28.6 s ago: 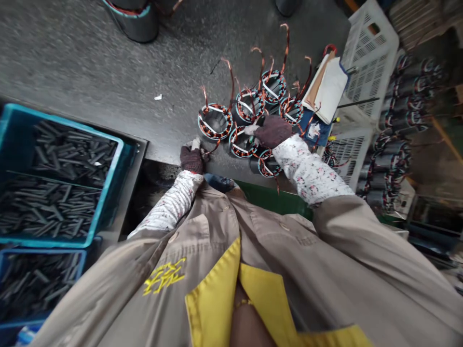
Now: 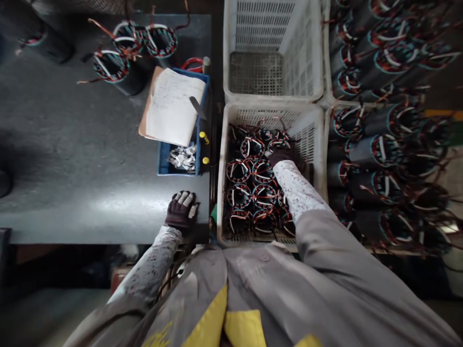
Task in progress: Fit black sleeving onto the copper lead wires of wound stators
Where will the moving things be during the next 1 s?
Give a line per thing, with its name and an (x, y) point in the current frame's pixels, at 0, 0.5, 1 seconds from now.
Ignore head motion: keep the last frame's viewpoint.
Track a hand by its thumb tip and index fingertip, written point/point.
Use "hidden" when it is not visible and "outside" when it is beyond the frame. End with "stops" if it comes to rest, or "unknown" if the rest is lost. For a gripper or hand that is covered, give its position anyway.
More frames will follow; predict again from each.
left hand: (195, 206)/(194, 197) (204, 203)/(203, 195) (115, 190)/(112, 182)

